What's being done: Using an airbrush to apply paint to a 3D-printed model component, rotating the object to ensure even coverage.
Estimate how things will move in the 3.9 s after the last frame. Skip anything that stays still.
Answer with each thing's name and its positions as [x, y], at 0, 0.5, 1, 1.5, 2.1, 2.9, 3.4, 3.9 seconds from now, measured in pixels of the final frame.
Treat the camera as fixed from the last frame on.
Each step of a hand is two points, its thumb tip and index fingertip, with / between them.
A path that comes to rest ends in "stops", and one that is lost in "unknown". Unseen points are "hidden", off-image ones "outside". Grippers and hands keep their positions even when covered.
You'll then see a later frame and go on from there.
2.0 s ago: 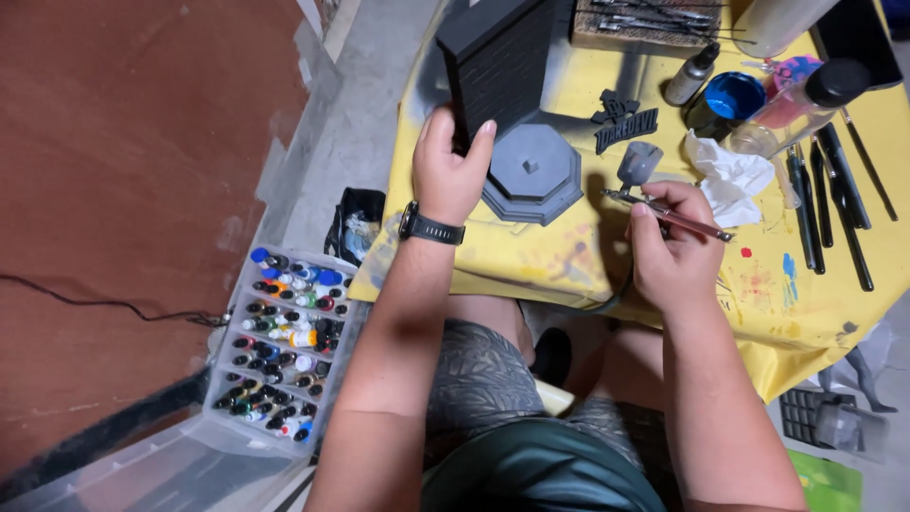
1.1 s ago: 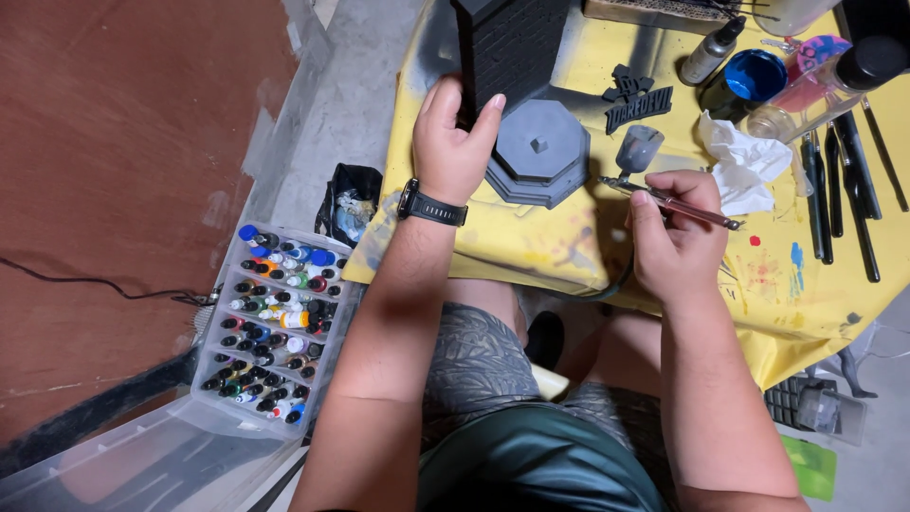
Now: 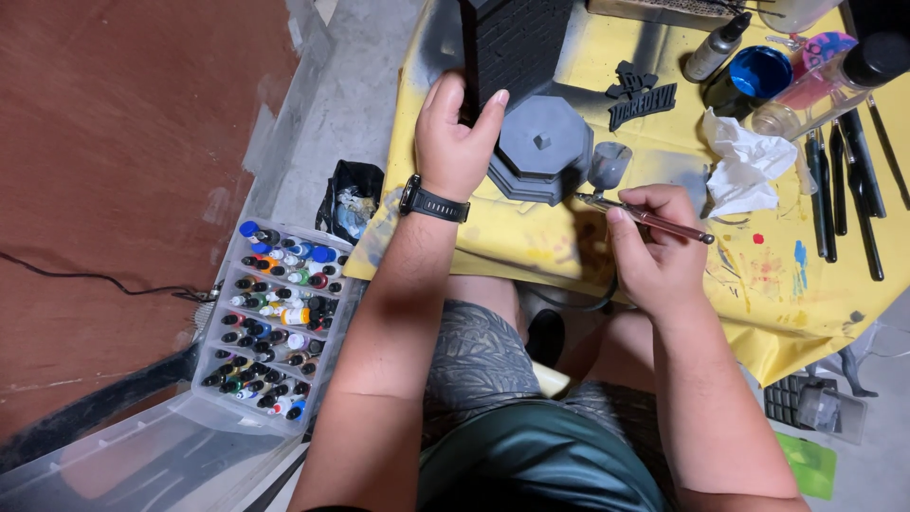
3D-printed gray octagonal base with black brick wall: [525, 94] [521, 89] [521, 90] [518, 74] [516, 85] [525, 118] stops
airbrush with red handle and gray paint cup: [636, 212] [654, 199] [637, 208] [678, 201] [664, 199] [654, 195] [648, 199] [635, 207]
left hand: [497, 95]/[481, 97] [493, 95]/[478, 87] [495, 97]/[476, 92] [491, 94]/[468, 92] [524, 148]/[461, 55] [527, 138]/[495, 64] stops
right hand: [619, 210]/[629, 199] [638, 195]/[647, 180] [621, 204]/[633, 193] [670, 196]/[679, 177] [650, 193]/[660, 178] [642, 190]/[656, 181] [635, 195]/[650, 187] [624, 204]/[638, 192]

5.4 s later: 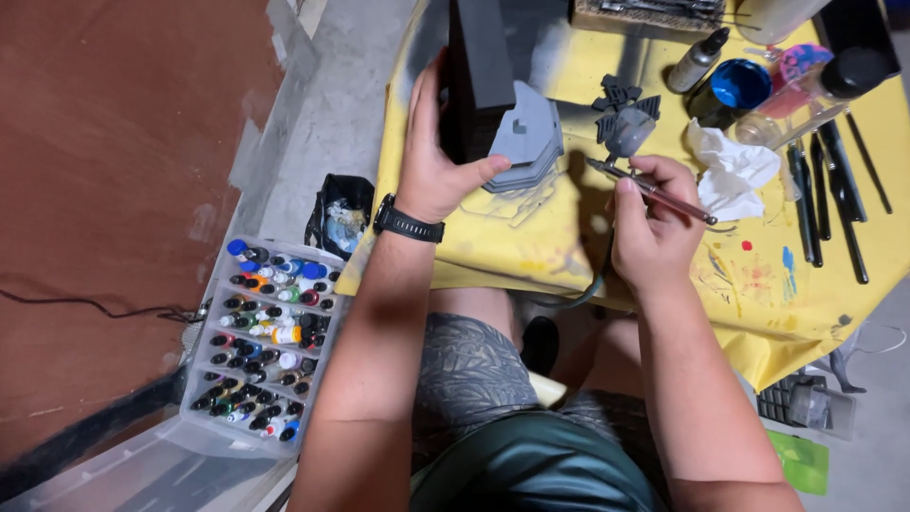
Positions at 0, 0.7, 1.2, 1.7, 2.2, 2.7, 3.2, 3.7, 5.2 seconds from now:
3D-printed gray octagonal base with black brick wall: [498, 97] [501, 123] [503, 124] [503, 123] [504, 123] [503, 108] [487, 106] [490, 109] [484, 103]
airbrush with red handle and gray paint cup: [643, 185] [626, 181] [621, 185] [616, 192] [611, 199] [641, 198] [606, 200] [599, 204] [597, 207]
left hand: [510, 156]/[440, 53] [512, 158]/[440, 65] [515, 157]/[442, 67] [513, 157]/[438, 69] [514, 154]/[440, 69] [526, 167]/[432, 60] [529, 166]/[410, 84] [532, 167]/[413, 84] [523, 162]/[410, 83]
right hand: [628, 180]/[637, 164] [612, 176]/[626, 167] [608, 181]/[622, 173] [601, 190]/[615, 181] [595, 199]/[609, 189] [627, 193]/[641, 176] [594, 197]/[602, 181] [584, 204]/[596, 192] [585, 208]/[597, 190]

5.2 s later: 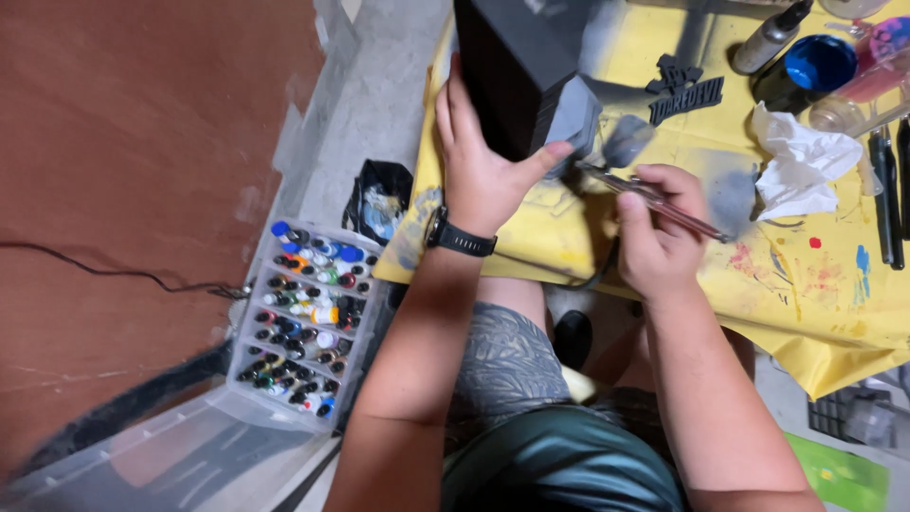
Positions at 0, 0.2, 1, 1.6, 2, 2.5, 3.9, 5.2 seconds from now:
3D-printed gray octagonal base with black brick wall: [529, 82] [522, 72] [535, 80] [532, 85] [538, 85] [545, 90] [547, 119] [545, 123]
airbrush with red handle and gray paint cup: [644, 193] [705, 185] [736, 189] [691, 212] [655, 240] [654, 248] [617, 245] [597, 248]
left hand: [567, 145]/[453, 62] [556, 140]/[454, 52] [502, 111]/[480, 68] [486, 97]/[468, 55] [493, 101]/[479, 61] [494, 103]/[488, 72] stops
right hand: [630, 194]/[644, 175] [688, 182]/[707, 164] [722, 184]/[742, 163] [685, 206]/[692, 187] [644, 235]/[650, 217] [637, 242]/[649, 222] [601, 242]/[617, 229] [582, 245]/[598, 231]

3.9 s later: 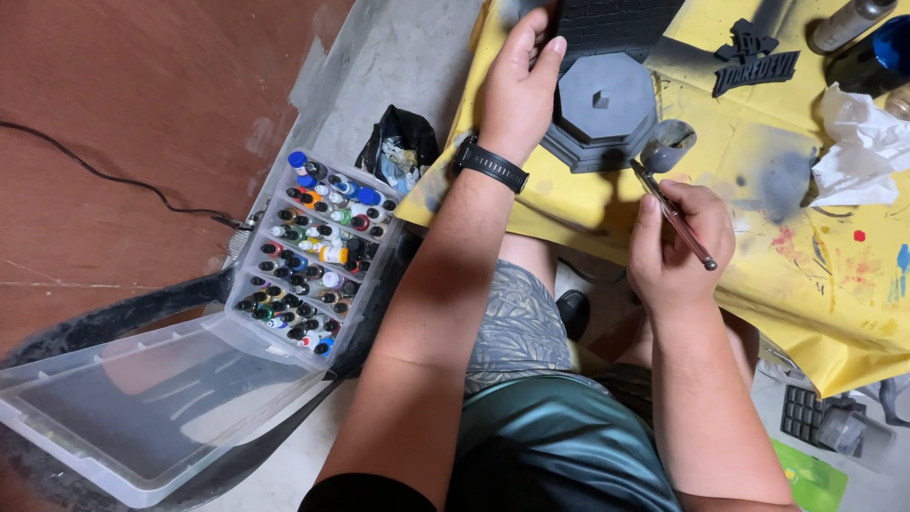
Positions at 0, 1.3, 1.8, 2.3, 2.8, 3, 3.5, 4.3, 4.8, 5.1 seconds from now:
3D-printed gray octagonal base with black brick wall: [609, 68] [606, 72] [606, 71] [616, 43] [619, 51] [619, 53] [618, 55] [619, 53] [634, 57] [631, 59]
airbrush with red handle and gray paint cup: [668, 205] [647, 206] [677, 198] [725, 188] [673, 196] [680, 194] [704, 184] [700, 191] [728, 162] [725, 161]
left hand: [559, 43]/[553, 10] [559, 43]/[557, 14] [558, 44]/[554, 11] [567, 24]/outside [575, 25]/outside [575, 25]/outside [575, 25]/outside [576, 25]/outside [594, 25]/outside [594, 24]/outside
right hand: [652, 200]/[671, 189] [632, 201]/[651, 189] [663, 192]/[680, 182] [712, 180]/[724, 165] [656, 192]/[671, 178] [661, 188]/[677, 178] [688, 178]/[706, 170] [684, 187]/[697, 171] [712, 156]/[725, 138] [710, 155]/[724, 144]

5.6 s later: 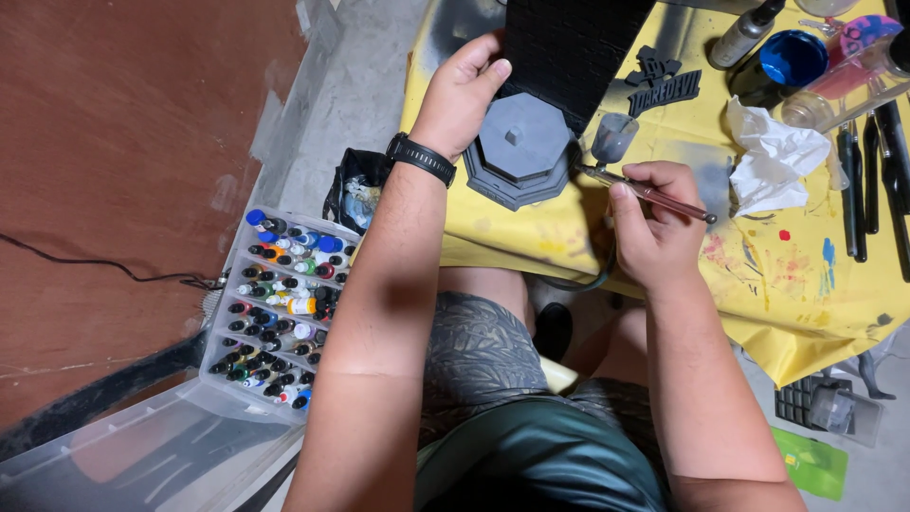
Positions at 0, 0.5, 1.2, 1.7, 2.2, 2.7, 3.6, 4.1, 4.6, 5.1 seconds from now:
3D-printed gray octagonal base with black brick wall: [547, 92] [547, 91] [520, 69] [562, 71] [564, 84] [566, 92] [566, 74] [550, 76] [552, 80] [559, 72]
airbrush with red handle and gray paint cup: [636, 186] [624, 199] [690, 170] [663, 203] [657, 200] [642, 202] [632, 202] [714, 204] [696, 214] [698, 209]
left hand: [509, 65]/[521, 34] [509, 64]/[523, 33] [473, 113]/[457, 94] [540, 159]/[512, 153] [540, 164]/[512, 151] [541, 166]/[513, 151] [544, 162]/[511, 148] [539, 152]/[503, 120] [529, 146]/[514, 123] [561, 150]/[504, 93]
right hand: [620, 185]/[631, 174] [608, 199]/[619, 187] [678, 162]/[691, 141] [651, 190]/[660, 178] [650, 190]/[658, 179] [631, 194]/[641, 184] [621, 194]/[633, 178] [702, 194]/[718, 174] [681, 201]/[696, 183] [689, 202]/[703, 183]

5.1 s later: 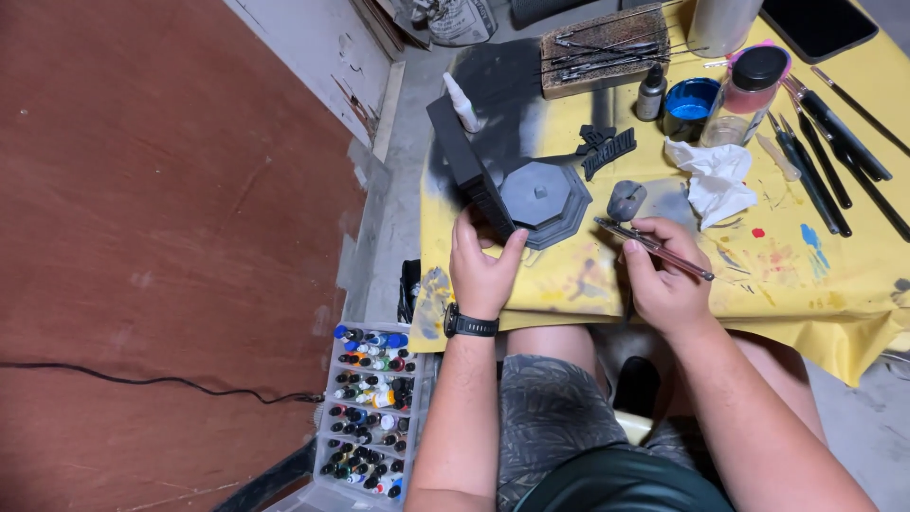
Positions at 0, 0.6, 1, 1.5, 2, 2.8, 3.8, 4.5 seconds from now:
3D-printed gray octagonal base with black brick wall: [502, 179] [500, 179] [491, 171] [483, 153] [469, 159] [460, 163] [473, 166] [478, 166]
airbrush with red handle and gray paint cup: [646, 242] [664, 235] [662, 237] [658, 242] [655, 243] [654, 246] [649, 245] [646, 243]
left hand: [521, 229]/[472, 203] [501, 223]/[488, 234] [479, 206]/[455, 194] [465, 183]/[465, 190] [459, 190]/[460, 187] [453, 194]/[453, 204] [460, 195]/[446, 188] [471, 198]/[452, 202]
right hand: [637, 238]/[640, 221] [652, 227]/[655, 212] [650, 231]/[654, 216] [642, 237]/[650, 223] [641, 240]/[649, 225] [642, 243]/[649, 229] [637, 243]/[643, 229] [634, 241]/[640, 225]

